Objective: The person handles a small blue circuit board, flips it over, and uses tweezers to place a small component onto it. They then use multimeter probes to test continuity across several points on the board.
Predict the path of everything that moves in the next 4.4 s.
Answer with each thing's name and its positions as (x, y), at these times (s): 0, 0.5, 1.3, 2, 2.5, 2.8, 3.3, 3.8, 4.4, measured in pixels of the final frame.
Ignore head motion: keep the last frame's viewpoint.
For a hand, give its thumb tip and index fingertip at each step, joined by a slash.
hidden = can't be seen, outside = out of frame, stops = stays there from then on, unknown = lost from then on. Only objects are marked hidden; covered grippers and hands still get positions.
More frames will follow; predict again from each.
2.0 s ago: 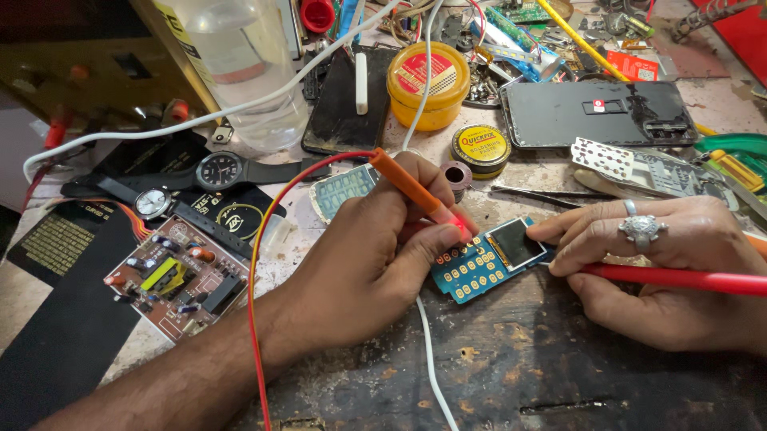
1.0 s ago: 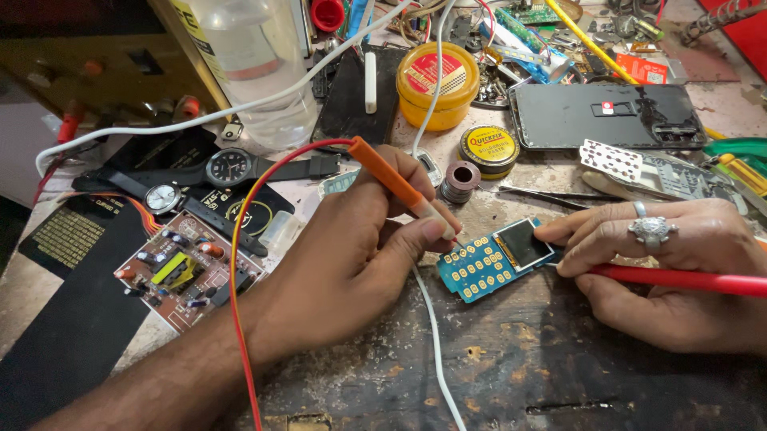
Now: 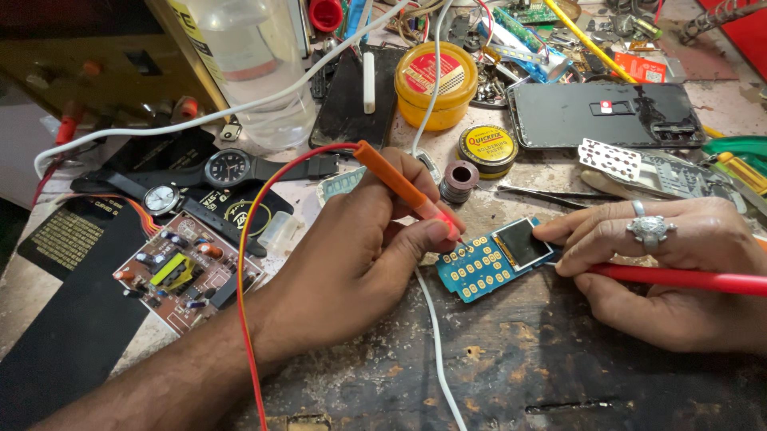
orange test probe: (404, 189) (399, 185) (399, 185) (392, 178) (394, 178) (393, 178) (396, 173) (399, 173) (392, 169)
red test probe: (681, 278) (682, 277) (681, 278) (682, 277) (683, 274) (677, 268) (666, 257) stops
left hand: (437, 226)/(433, 191) (432, 223)/(429, 185) (430, 223)/(428, 186) (425, 218)/(423, 183) (426, 215)/(420, 202) (423, 213)/(421, 204) (422, 210)/(423, 181) (422, 208)/(425, 190) (418, 209)/(416, 195)
right hand: (585, 278)/(582, 273) (585, 277)/(583, 272) (586, 275)/(583, 273) (585, 277)/(583, 272) (582, 272)/(580, 264) (584, 271)/(577, 266) (579, 265)/(567, 255) stops

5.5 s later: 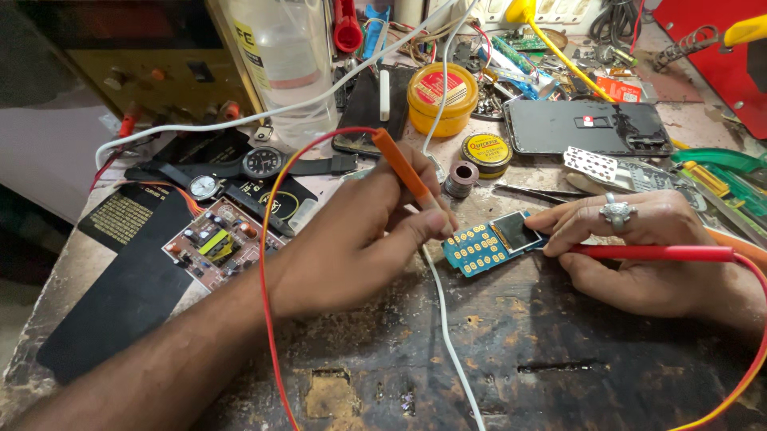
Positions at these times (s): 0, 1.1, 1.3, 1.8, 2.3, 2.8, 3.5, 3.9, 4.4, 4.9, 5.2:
orange test probe: (411, 180) (417, 184) (418, 186) (421, 191) (423, 194) (422, 193) (420, 194) (419, 194) (419, 195) (428, 197) (426, 198)
left hand: (438, 220)/(437, 207) (444, 231)/(440, 212) (447, 231)/(442, 213) (440, 234)/(440, 212) (443, 234)/(436, 206) (444, 237)/(439, 214) (442, 234)/(441, 207) (445, 238)/(438, 212) (446, 237)/(440, 210) stops

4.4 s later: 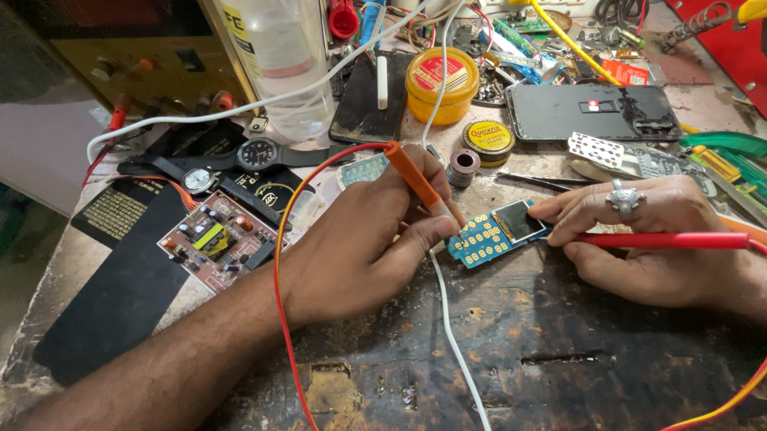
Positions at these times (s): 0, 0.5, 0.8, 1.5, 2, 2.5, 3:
orange test probe: (419, 184) (428, 186) (427, 188) (431, 192) stops

